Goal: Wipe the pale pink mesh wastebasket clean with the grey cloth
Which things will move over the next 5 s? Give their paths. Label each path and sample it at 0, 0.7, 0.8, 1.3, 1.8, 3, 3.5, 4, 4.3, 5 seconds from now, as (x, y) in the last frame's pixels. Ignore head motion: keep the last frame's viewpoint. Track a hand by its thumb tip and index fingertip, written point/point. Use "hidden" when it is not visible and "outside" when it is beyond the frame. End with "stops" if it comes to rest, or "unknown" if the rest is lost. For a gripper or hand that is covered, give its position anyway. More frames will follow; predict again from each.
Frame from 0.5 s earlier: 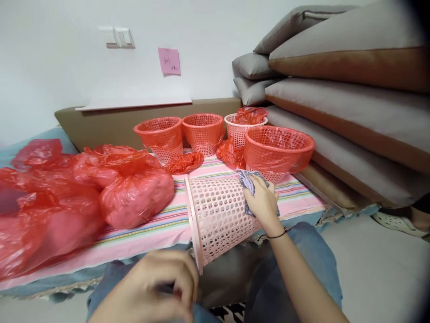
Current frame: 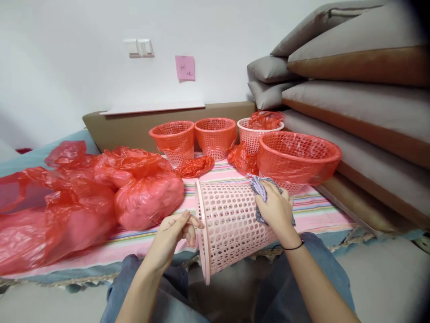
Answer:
left hand: (192, 211)/(200, 229) (194, 208)/(192, 220) (192, 209)/(192, 221) (187, 211)/(184, 230) (184, 220)/(187, 227) (184, 220)/(186, 226) (182, 220)/(183, 227) (180, 222)/(179, 227) (180, 223)/(180, 230) (188, 232)/(187, 238)

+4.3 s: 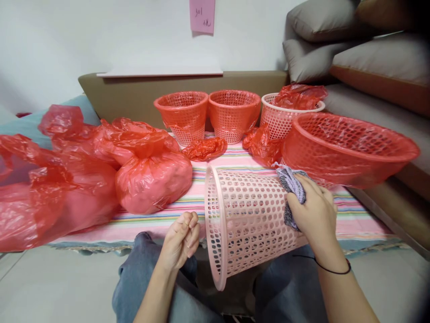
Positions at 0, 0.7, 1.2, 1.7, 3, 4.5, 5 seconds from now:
pale pink mesh wastebasket: (261, 220) (259, 221) (256, 236) (242, 226) (243, 218) (248, 239) (247, 238)
grey and lilac cloth: (295, 193) (295, 192) (304, 212) (301, 216) (239, 213) (267, 220) (307, 208)
left hand: (189, 221)/(188, 228) (199, 234)/(196, 239) (197, 266)/(226, 221) (235, 318)/(240, 242) (224, 291)/(238, 253) (193, 179)/(199, 191) (195, 183)/(194, 192)
right hand: (290, 191)/(293, 174) (291, 192)/(293, 175) (300, 215)/(305, 192) (297, 219)/(301, 194) (231, 230)/(230, 196) (264, 240)/(258, 207) (301, 206)/(300, 187)

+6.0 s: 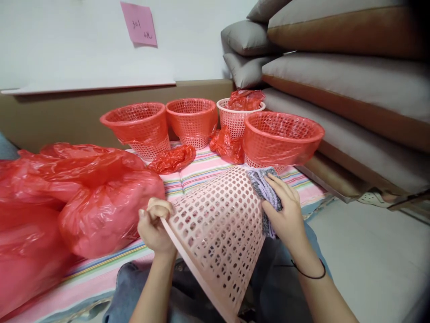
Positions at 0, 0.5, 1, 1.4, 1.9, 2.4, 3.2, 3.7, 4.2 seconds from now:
pale pink mesh wastebasket: (220, 233) (232, 232) (232, 236) (231, 238) (237, 237) (239, 241) (235, 237) (220, 225) (227, 222)
grey and lilac cloth: (267, 197) (227, 236) (251, 208) (257, 204) (223, 246) (244, 213) (226, 228) (230, 253) (232, 221)
left hand: (145, 208)/(169, 224) (181, 215)/(191, 226) (180, 211)/(190, 222) (182, 213)/(190, 224) (179, 215)/(188, 227) (181, 230)/(191, 239) (172, 204)/(200, 207) (169, 235)/(197, 206) (220, 239)/(219, 208)
right hand: (263, 199)/(260, 179) (236, 258)/(214, 231) (252, 223)/(245, 198) (252, 207)/(249, 188) (221, 266)/(209, 237) (240, 223)/(232, 202) (224, 248)/(210, 223) (230, 278)/(214, 254) (226, 244)/(218, 220)

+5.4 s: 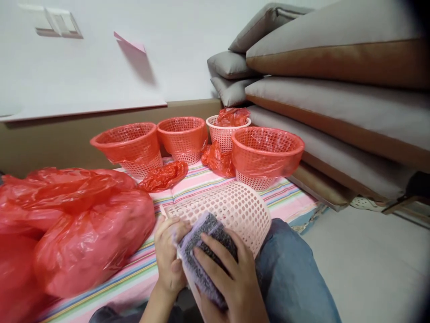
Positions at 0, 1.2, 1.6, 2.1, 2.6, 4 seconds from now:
grey and lilac cloth: (210, 256) (236, 195) (216, 207) (206, 216) (232, 199) (223, 233)
right hand: (206, 277)/(196, 249) (228, 190)/(218, 185) (215, 212)/(200, 201) (203, 234)/(183, 224) (226, 204)/(214, 194) (217, 257)/(211, 233)

